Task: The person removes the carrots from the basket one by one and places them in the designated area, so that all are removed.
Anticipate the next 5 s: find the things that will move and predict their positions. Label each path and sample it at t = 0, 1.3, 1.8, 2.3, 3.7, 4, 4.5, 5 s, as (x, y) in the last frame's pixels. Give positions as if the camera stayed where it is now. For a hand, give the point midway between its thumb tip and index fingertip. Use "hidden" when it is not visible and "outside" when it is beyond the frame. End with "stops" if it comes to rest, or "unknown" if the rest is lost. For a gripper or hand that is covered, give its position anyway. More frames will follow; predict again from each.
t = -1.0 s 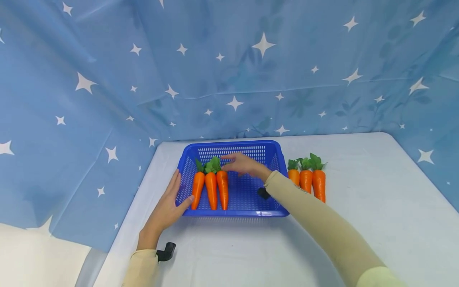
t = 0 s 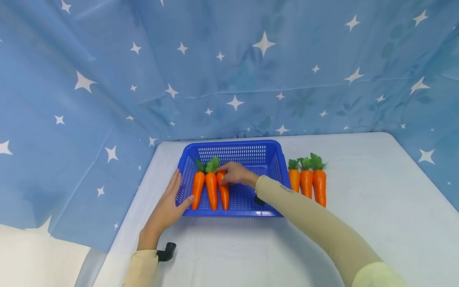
orange toy carrot with green leaves: (224, 187) (237, 173) (261, 164) (297, 162) (346, 184) (347, 187) (346, 186) (344, 183)
right hand: (222, 178) (233, 163) (259, 152) (292, 151) (337, 175) (338, 176) (338, 173) (341, 153)

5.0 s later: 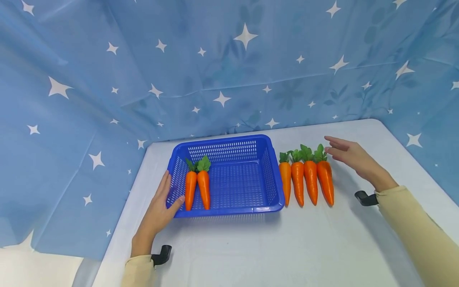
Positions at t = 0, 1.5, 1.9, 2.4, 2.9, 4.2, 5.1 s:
right hand: (329, 143) (253, 123) (230, 133) (214, 146) (206, 159) (201, 178) (205, 181)

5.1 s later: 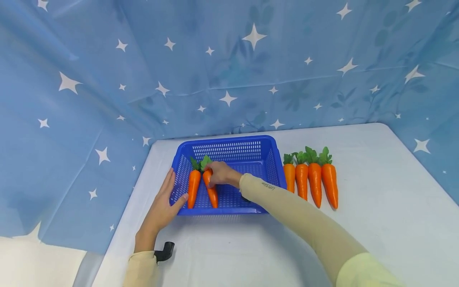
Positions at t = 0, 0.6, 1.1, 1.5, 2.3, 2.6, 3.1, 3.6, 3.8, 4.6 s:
orange toy carrot with green leaves: (211, 187) (217, 181) (229, 162) (245, 155) (292, 154) (316, 158) (350, 171) (346, 182) (346, 182) (337, 185)
right hand: (209, 180) (216, 172) (227, 152) (243, 143) (289, 141) (313, 145) (348, 159) (346, 170) (346, 169) (335, 142)

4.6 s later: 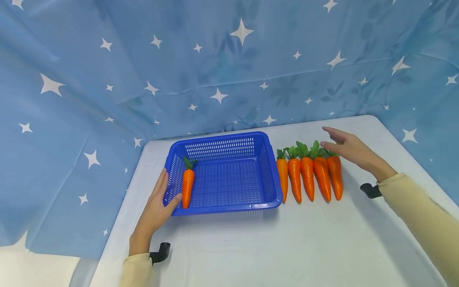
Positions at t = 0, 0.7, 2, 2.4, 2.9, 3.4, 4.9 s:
orange toy carrot with green leaves: (188, 186) (188, 186) (188, 186) (188, 186) (187, 186) (186, 186) (239, 159)
right hand: (326, 136) (265, 127) (200, 148) (191, 165) (185, 175) (185, 175) (242, 145)

